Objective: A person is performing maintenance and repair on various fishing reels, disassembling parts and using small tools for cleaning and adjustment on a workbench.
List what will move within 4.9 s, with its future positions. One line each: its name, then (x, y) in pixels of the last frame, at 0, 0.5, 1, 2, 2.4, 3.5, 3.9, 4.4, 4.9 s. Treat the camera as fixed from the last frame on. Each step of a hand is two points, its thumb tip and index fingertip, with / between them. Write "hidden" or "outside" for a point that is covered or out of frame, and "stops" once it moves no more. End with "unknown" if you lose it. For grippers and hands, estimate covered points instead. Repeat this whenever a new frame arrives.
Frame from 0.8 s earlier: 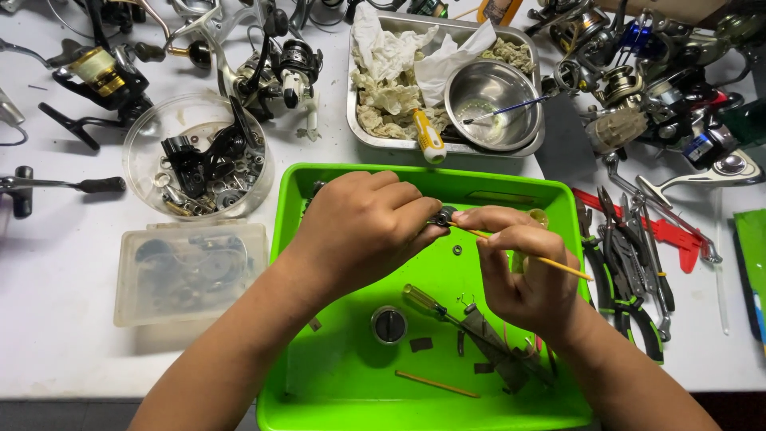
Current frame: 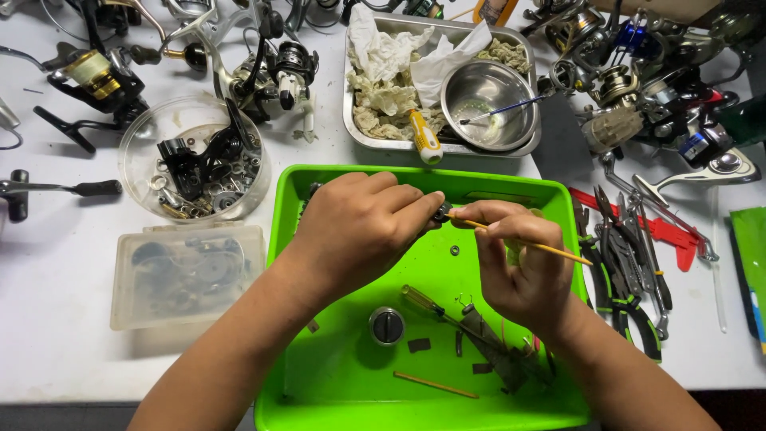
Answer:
thin yellow wooden stick: (521, 241) (514, 242) (519, 228) (520, 249) (520, 257) (520, 249) (520, 250) (523, 251) (516, 253)
left hand: (427, 206)/(432, 200) (431, 214)/(436, 194) (431, 212)/(441, 193) (437, 227)/(432, 199) (438, 228)/(426, 207) (433, 213)/(431, 205) (431, 212)/(431, 205) (432, 210)/(429, 205) (439, 220)/(427, 208)
right hand: (483, 234)/(495, 231) (473, 229)/(482, 232) (480, 219)/(488, 221) (475, 234)/(486, 238) stops

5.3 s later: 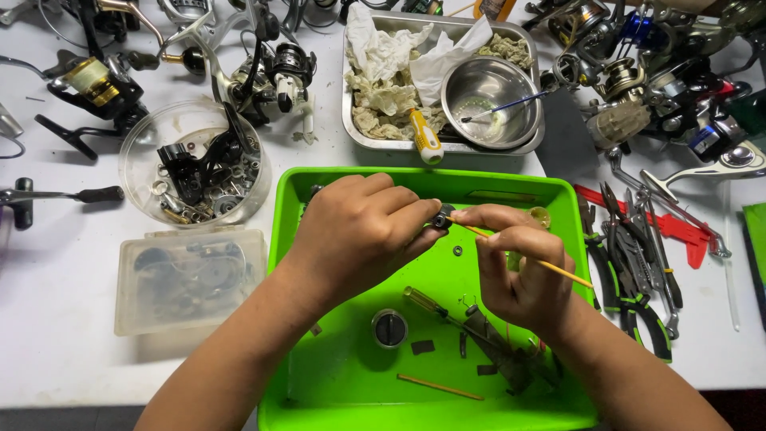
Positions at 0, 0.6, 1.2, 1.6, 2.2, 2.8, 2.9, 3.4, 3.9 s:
thin yellow wooden stick: (521, 254) (525, 251) (523, 243) (526, 245) (583, 175) (390, 52) (388, 43) (390, 3) outside
small black and metal reel part: (440, 219) (442, 217) (442, 215) (443, 215) (442, 213) (335, 133) (335, 133) (345, 142) (343, 141)
left hand: (436, 220)/(428, 207) (438, 219)/(433, 206) (432, 216)/(437, 202) (435, 218)/(435, 204) (432, 218)/(433, 199) (342, 147)/(324, 118) (341, 147)/(325, 122) (354, 154)/(338, 134) (361, 162)/(347, 124)
right hand: (477, 238)/(488, 246) (480, 237)/(490, 245) (481, 229)/(489, 235) (482, 231)/(492, 237) (538, 179)/(533, 175) (388, 80)/(375, 80) (389, 69)/(374, 67) (379, 40)/(380, 40) (382, 21)/(395, 22)

